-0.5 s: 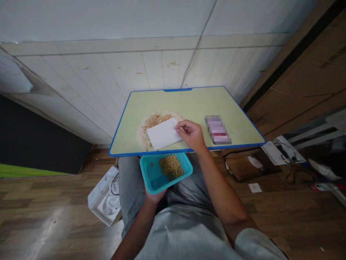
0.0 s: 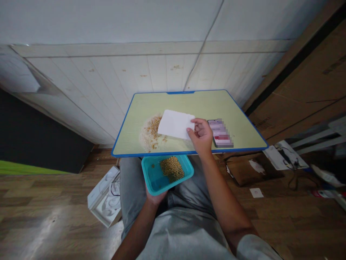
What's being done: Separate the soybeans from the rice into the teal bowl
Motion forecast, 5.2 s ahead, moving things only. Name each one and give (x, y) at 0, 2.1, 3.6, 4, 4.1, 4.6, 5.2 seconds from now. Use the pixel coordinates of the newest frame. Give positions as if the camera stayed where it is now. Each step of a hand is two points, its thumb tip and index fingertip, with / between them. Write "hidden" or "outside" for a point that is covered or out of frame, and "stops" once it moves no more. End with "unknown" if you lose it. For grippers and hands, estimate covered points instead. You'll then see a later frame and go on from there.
white plastic scraper card: (176, 125) (193, 122) (169, 110) (170, 118) (171, 118) (161, 107) (164, 119)
right hand: (187, 129)/(190, 124) (197, 129)/(203, 121) (179, 112)/(173, 107) (179, 117)/(176, 114) (179, 117)/(177, 113) (171, 107)/(168, 102) (169, 116)/(176, 110)

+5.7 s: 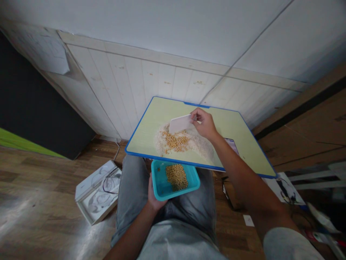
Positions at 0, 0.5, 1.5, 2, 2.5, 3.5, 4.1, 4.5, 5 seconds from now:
white plastic scraper card: (181, 123) (184, 134) (192, 144) (188, 145) (197, 145) (199, 141) (205, 142) (203, 144) (200, 146)
left hand: (155, 173)/(167, 166) (156, 173)/(168, 165) (158, 171)/(171, 165) (158, 171)/(171, 165) (160, 169)/(174, 163) (159, 173)/(171, 168) stops
right hand: (191, 123)/(192, 120) (196, 132)/(196, 132) (200, 151)/(201, 145) (196, 152)/(199, 147) (205, 152)/(209, 147) (206, 146)/(209, 142) (212, 148)/(215, 145) (211, 150)/(214, 147) (209, 151)/(211, 148)

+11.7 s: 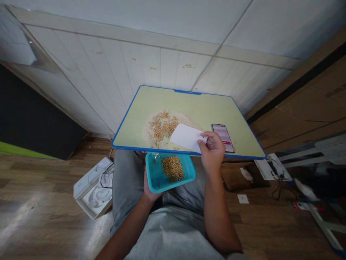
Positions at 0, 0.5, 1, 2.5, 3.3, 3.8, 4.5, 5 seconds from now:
white plastic scraper card: (188, 138) (185, 142) (180, 139) (169, 141) (168, 141) (168, 142) (179, 136) (183, 136)
right hand: (199, 141)/(200, 138) (196, 143)/(198, 140) (192, 142)/(193, 140) (182, 143)/(180, 142) (180, 143)/(177, 142) (180, 144)/(178, 144) (189, 140)/(190, 138) (193, 140)/(193, 138)

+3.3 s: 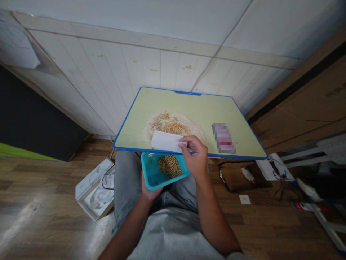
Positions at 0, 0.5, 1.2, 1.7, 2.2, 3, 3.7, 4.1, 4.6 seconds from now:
white plastic scraper card: (169, 142) (169, 143) (180, 137) (183, 137) (191, 136) (189, 138) (186, 141) (184, 143) (192, 139)
right hand: (180, 144)/(178, 143) (181, 145)/(178, 144) (190, 141)/(190, 139) (193, 141)/(194, 139) (201, 141)/(203, 138) (199, 141)/(201, 139) (197, 143)/(198, 141) (196, 143)/(198, 142) (203, 141)/(206, 138)

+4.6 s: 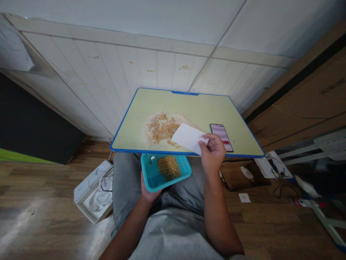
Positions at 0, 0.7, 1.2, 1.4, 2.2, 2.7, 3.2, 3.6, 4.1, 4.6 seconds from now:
white plastic scraper card: (190, 139) (187, 139) (185, 142) (185, 141) (183, 143) (184, 144) (177, 142) (176, 143) (177, 144) (189, 138)
right hand: (200, 141)/(203, 138) (197, 142)/(200, 140) (196, 143)/(198, 141) (196, 142)/(198, 140) (194, 143)/(196, 141) (194, 143)/(196, 142) (187, 143)/(187, 142) (187, 144)/(187, 143) (188, 145)/(189, 143) (198, 141)/(201, 139)

